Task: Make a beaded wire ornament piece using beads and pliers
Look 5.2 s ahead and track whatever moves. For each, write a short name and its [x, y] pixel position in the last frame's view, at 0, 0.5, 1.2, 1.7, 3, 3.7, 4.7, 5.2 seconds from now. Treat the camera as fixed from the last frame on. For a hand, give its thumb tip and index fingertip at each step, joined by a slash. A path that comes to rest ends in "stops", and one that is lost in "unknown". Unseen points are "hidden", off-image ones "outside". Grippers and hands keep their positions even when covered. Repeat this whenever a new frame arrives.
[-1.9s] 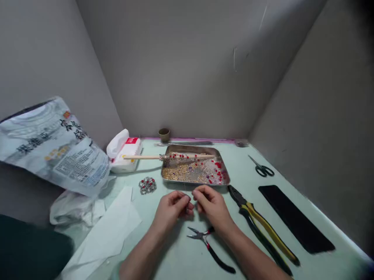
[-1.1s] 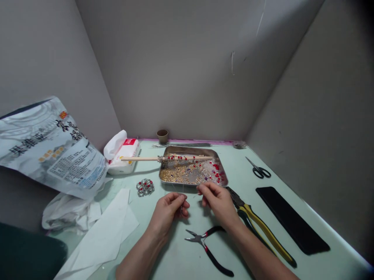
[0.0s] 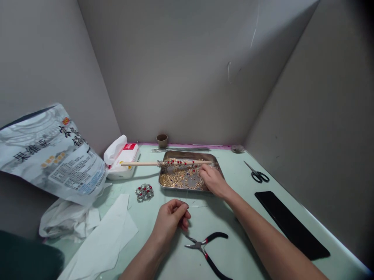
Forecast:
beaded wire ornament piece: [188, 207] [194, 212] [195, 213] [193, 209] [188, 205] [188, 205] [194, 211] [190, 205]
left hand: [191, 203]/[187, 210] [198, 209]/[194, 216] [197, 209]/[193, 215] [196, 207]/[193, 212] [188, 200]/[190, 210] [187, 201]/[190, 210] [200, 215]/[201, 228] [191, 201]/[192, 214]
right hand: [200, 170]/[200, 177] [202, 178]/[198, 183] [200, 182]/[196, 183] [199, 186]/[194, 184] [192, 191]/[192, 196] [194, 199]/[196, 204] [191, 200]/[191, 204] [192, 188]/[191, 197]

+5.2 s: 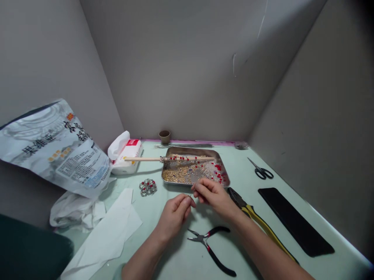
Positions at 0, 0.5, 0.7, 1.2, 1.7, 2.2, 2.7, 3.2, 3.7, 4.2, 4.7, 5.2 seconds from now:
beaded wire ornament piece: [193, 200] [189, 197] [192, 201] [189, 199] [190, 196] [187, 196] [189, 196] [186, 200] [185, 202] [185, 204] [183, 202] [187, 199]
left hand: [193, 196]/[194, 208] [189, 193]/[191, 203] [191, 198]/[194, 208] [188, 198]/[191, 207] [189, 194]/[193, 199] [188, 190]/[188, 200] [188, 193]/[190, 192] [185, 190]/[190, 194] [186, 192]/[186, 196] [187, 193]/[189, 196] [185, 191]/[187, 194] [189, 194]/[188, 199]
right hand: [194, 183]/[194, 191] [199, 196]/[195, 191] [198, 189]/[195, 191] [188, 184]/[187, 183] [200, 194]/[197, 198] [196, 199]/[192, 202] [194, 201]/[191, 202] [186, 206]/[189, 218] [184, 212]/[192, 223] [182, 215]/[191, 224] [183, 210]/[191, 218] [192, 196]/[193, 203]

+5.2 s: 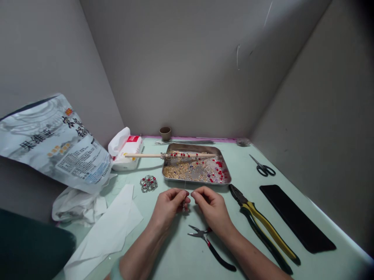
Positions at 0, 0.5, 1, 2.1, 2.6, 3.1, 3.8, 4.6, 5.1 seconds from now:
beaded wire ornament piece: [188, 195] [188, 194] [189, 195] [194, 200] stops
left hand: [189, 190]/[189, 196] [190, 191]/[188, 196] [190, 192]/[189, 197] [197, 197]/[194, 203] stops
right hand: [193, 193]/[194, 199] [195, 191]/[196, 199] [201, 166]/[201, 170] [205, 177]/[200, 182] stops

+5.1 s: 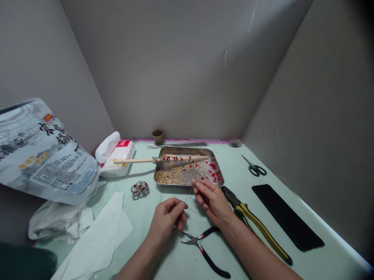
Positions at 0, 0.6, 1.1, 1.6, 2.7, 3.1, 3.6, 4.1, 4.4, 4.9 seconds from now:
beaded wire ornament piece: [186, 205] [187, 204] [184, 199] [186, 202] [179, 199] [183, 202] [185, 204] [191, 209] [190, 208] [186, 203]
left hand: [187, 202]/[188, 209] [187, 201]/[188, 208] [187, 200]/[188, 202] [188, 200]/[187, 207] [181, 197]/[180, 202] [183, 201]/[183, 207] [186, 206]/[186, 214] [199, 217]/[198, 223] [196, 217]/[196, 227] [186, 202]/[185, 211]
right hand: [196, 183]/[193, 185] [193, 187]/[190, 187] [188, 195]/[183, 195] [187, 195]/[186, 200] [194, 191]/[195, 193] [192, 198]/[191, 202] [191, 188]/[189, 191] [187, 203]/[186, 204] [187, 201]/[188, 203] [191, 191]/[193, 198]

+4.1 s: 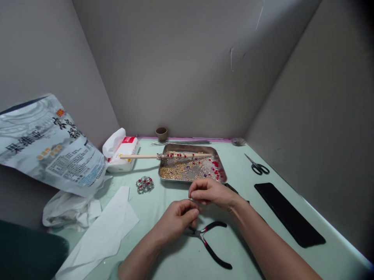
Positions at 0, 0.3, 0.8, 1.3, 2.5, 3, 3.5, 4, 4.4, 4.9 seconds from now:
beaded wire ornament piece: [195, 203] [194, 202] [190, 197] [186, 196] [185, 196] [186, 197] [182, 197] [182, 199] [181, 199] [187, 204]
left hand: [203, 210]/[202, 216] [200, 210]/[200, 220] [190, 196]/[189, 204] [186, 190]/[186, 195] [186, 190]/[187, 200] [184, 189]/[184, 201] [180, 187]/[182, 190] [184, 188]/[185, 192] [180, 187]/[183, 191] [188, 192]/[190, 204]
right hand: [191, 197]/[190, 198] [191, 196]/[192, 197] [195, 186]/[197, 193] [193, 198]/[191, 198] [187, 195]/[187, 205] [189, 192]/[185, 205] [187, 196]/[179, 209] [182, 203]/[178, 213] [183, 205]/[179, 216] [190, 194]/[192, 197]

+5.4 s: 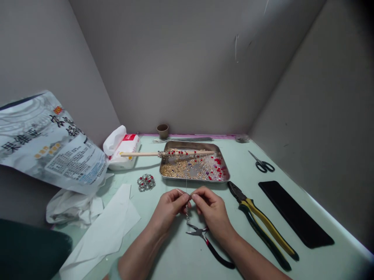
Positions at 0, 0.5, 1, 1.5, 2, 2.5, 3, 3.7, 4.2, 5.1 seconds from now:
beaded wire ornament piece: [188, 205] [186, 197] [186, 203] [184, 205] [193, 200] stops
right hand: [192, 194]/[193, 200] [206, 177]/[203, 181] [200, 175]/[197, 175] [201, 168]/[199, 169] [200, 173]/[200, 176] [199, 175]/[198, 178] stops

